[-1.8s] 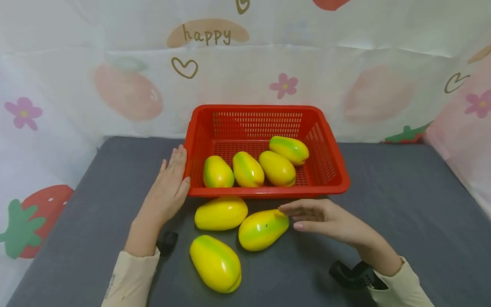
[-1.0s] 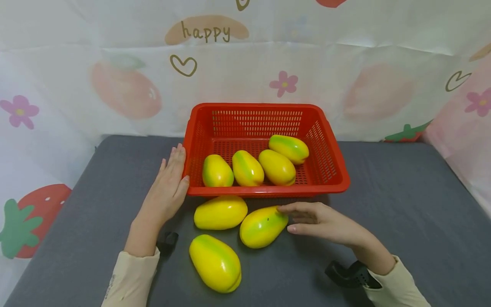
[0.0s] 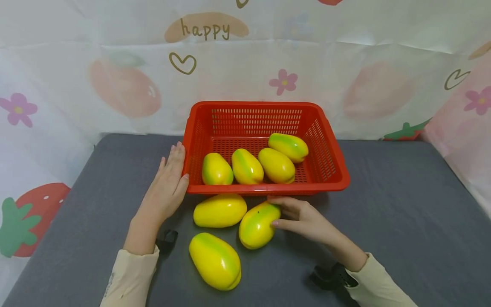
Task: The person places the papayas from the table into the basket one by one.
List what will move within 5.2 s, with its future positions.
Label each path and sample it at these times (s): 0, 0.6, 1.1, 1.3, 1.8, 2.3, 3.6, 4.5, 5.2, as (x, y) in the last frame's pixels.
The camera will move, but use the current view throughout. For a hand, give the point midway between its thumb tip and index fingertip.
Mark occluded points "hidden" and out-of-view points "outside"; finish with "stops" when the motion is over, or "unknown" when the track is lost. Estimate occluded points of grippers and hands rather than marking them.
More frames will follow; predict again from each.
yellow-green papaya with a dark speck: (259, 225) (260, 229) (265, 233) (266, 234) (267, 234) (268, 236) (267, 225) (257, 156) (256, 129)
right hand: (265, 207) (265, 208) (266, 212) (266, 214) (265, 217) (263, 225) (259, 216) (251, 151) (252, 125)

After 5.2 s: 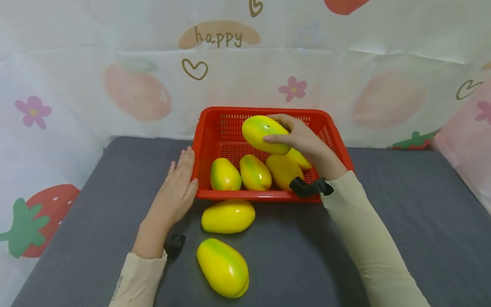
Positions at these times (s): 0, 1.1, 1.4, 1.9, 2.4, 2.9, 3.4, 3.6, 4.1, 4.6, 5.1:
yellow-green papaya with a dark speck: (266, 135) (263, 140) (263, 141) (259, 146) stops
right hand: (261, 130) (254, 137) (254, 139) (255, 139) (255, 139) (255, 131) (257, 142) (258, 155) (251, 196) (237, 231) (224, 251)

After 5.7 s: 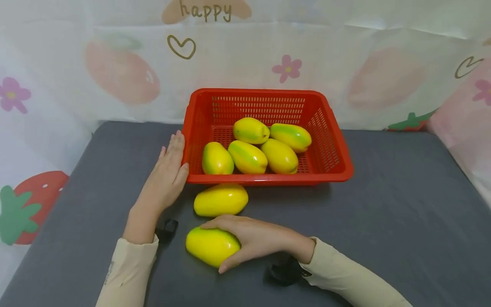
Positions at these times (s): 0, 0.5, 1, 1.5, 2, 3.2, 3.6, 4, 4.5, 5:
large yellow-green papaya: (213, 247) (215, 247) (221, 240) (233, 225) (243, 212) (274, 171) (283, 162) (296, 150) (307, 143) (309, 142)
right hand: (210, 240) (211, 240) (217, 234) (227, 220) (238, 208) (268, 169) (276, 159) (288, 146) (298, 138) (299, 137)

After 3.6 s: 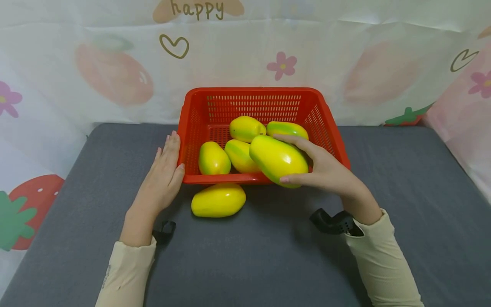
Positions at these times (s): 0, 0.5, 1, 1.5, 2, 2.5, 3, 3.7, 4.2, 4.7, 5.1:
large yellow-green papaya: (279, 161) (292, 148) (303, 141) (306, 140) (308, 150) stops
right hand: (272, 158) (285, 144) (294, 136) (295, 135) (298, 134) (297, 134) (291, 149) (268, 200) (249, 196) (236, 191) (231, 194)

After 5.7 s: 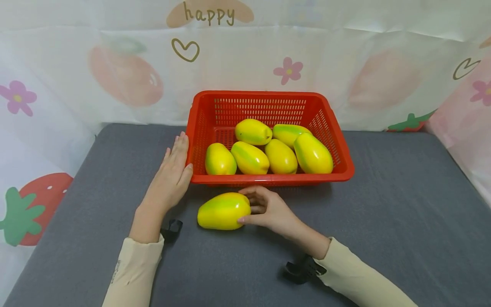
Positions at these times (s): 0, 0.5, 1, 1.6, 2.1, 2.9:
yellow papaya with a stem: (224, 211) (238, 206) (254, 188) (277, 163) (284, 156) (279, 153)
right hand: (237, 202) (251, 199) (270, 183) (290, 162) (295, 154) (288, 155)

